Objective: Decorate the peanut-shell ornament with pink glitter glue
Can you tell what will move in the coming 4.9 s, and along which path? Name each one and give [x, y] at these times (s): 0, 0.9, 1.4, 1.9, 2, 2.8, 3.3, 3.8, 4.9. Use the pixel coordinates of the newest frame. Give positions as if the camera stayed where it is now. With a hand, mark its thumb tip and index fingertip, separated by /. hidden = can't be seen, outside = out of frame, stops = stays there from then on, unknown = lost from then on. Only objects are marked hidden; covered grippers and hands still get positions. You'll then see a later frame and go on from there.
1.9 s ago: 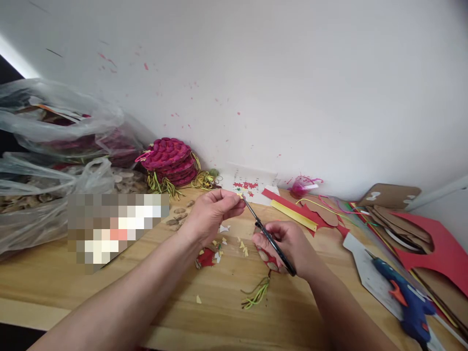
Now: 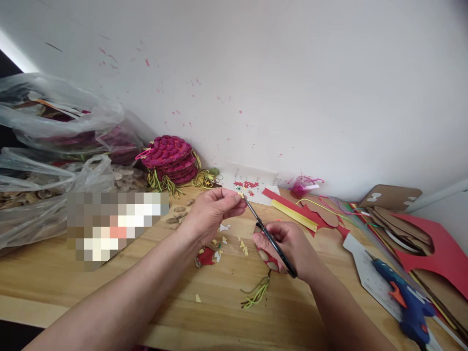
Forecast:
black-handled scissors: [270, 238] [274, 226] [277, 218] stops
small yellow paper star: [243, 195] [242, 193] [251, 207] [260, 224] [260, 225] [260, 226] [262, 223] [264, 222] [261, 220]
left hand: [247, 196]/[237, 199] [246, 194]/[238, 198] [257, 208]/[249, 210] [268, 229]/[257, 229] [267, 229]/[257, 228] [264, 224]/[257, 227] [265, 231]/[258, 227] [255, 227]/[259, 228] [266, 222]/[258, 219]

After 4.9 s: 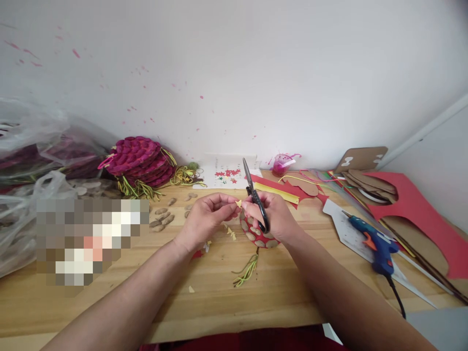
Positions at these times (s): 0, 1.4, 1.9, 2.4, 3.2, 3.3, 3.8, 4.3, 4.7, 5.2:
black-handled scissors: [256, 198] [257, 195] [261, 192] [267, 189] [258, 195] [260, 194] [257, 195] [259, 194] [261, 193] [256, 197]
small yellow paper star: [239, 204] [240, 200] [242, 196] [247, 193] [238, 201] [238, 201] [239, 206] stops
right hand: [237, 205]/[245, 207] [239, 203]/[246, 203] [244, 196]/[249, 201] [248, 194]/[254, 199] [240, 200]/[244, 206] [242, 198]/[246, 207] [239, 205]/[245, 207] [240, 201]/[247, 205] [242, 199]/[248, 208] [240, 205]/[246, 213]

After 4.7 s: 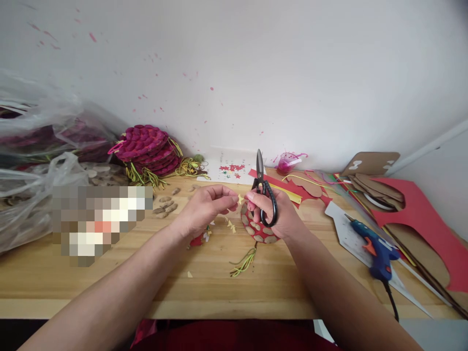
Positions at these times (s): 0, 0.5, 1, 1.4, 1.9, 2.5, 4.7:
black-handled scissors: [264, 189] [259, 192] [260, 193] [259, 193] [260, 192] [257, 194] [251, 208]
small yellow paper star: [241, 199] [240, 201] [241, 199] [241, 198] [241, 198] [241, 199] [220, 172]
left hand: [240, 197]/[235, 201] [240, 200]/[235, 203] [241, 199]/[237, 201] [241, 199]/[235, 202] [238, 189]/[237, 200] [243, 198]/[236, 203] [218, 170]/[215, 177]
right hand: [245, 193]/[250, 202] [243, 199]/[247, 208] [240, 199]/[247, 202] [240, 199]/[245, 203] [241, 195]/[247, 200] [238, 200]/[247, 203] [233, 211]/[246, 218]

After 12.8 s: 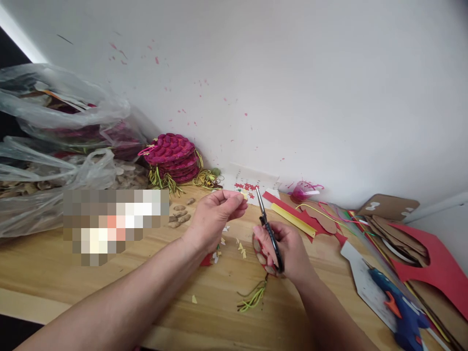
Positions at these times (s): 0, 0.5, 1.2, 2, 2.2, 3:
black-handled scissors: [268, 230] [282, 220] [276, 224] [273, 223] [273, 223] [276, 220]
small yellow paper star: [246, 195] [258, 224] [257, 232] [256, 231] [255, 231] [256, 224]
left hand: [250, 194]/[242, 200] [262, 226]/[255, 227] [257, 235]/[254, 234] [262, 235]/[258, 229] [264, 234]/[261, 228] [258, 222]/[253, 226]
right hand: [251, 229]/[261, 243] [263, 224]/[266, 233] [257, 234]/[262, 235] [256, 235]/[262, 231] [256, 235]/[262, 230] [258, 225]/[262, 229]

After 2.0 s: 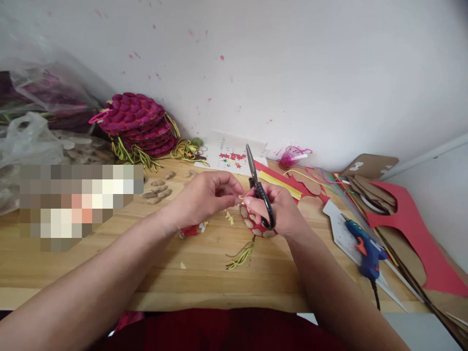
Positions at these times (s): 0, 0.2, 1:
left hand: [247, 201]/[243, 196] [249, 201]/[246, 195] [243, 189]/[238, 194]
right hand: [241, 202]/[248, 198] [240, 202]/[248, 198] [242, 192]/[249, 196]

